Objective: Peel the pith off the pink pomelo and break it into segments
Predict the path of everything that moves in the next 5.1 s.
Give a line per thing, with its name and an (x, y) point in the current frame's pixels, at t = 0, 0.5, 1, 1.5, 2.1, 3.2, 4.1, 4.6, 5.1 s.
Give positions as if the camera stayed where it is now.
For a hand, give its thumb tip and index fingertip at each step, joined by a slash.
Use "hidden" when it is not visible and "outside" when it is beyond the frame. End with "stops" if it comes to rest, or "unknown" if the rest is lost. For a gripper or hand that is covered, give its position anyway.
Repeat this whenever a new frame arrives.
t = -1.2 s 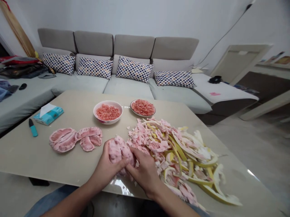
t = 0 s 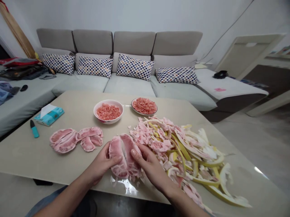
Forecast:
pink pomelo wedge: (117, 158) (110, 164) (94, 166) (95, 169) (124, 167) (123, 167) (123, 164) (122, 169) (123, 162)
pink pomelo segment piece: (131, 154) (134, 143) (83, 131) (88, 132) stops
left hand: (122, 155)/(121, 143) (113, 154)/(113, 153) (97, 158)/(99, 155) (96, 166)/(100, 151) (129, 166)/(123, 152) (124, 166)/(126, 154) (126, 170)/(126, 154) (122, 167)/(123, 155) (120, 158)/(119, 148)
right hand: (132, 150)/(127, 147) (134, 141)/(132, 137) (87, 136)/(85, 131) (96, 162)/(97, 151) (129, 165)/(122, 148) (127, 162)/(122, 158) (127, 165)/(121, 151) (123, 163)/(119, 150) (121, 163)/(118, 153)

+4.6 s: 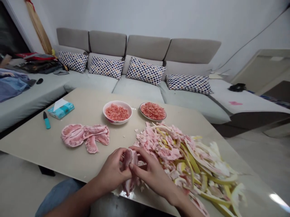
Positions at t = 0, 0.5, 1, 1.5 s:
pink pomelo wedge: (130, 170) (131, 163) (128, 165) (129, 162)
left hand: (129, 169)/(131, 157) (128, 159)/(127, 149) (130, 159)/(128, 151) (130, 160)/(128, 148)
right hand: (132, 165)/(127, 151) (129, 164)/(126, 154) (129, 162)/(124, 161) (130, 168)/(126, 159)

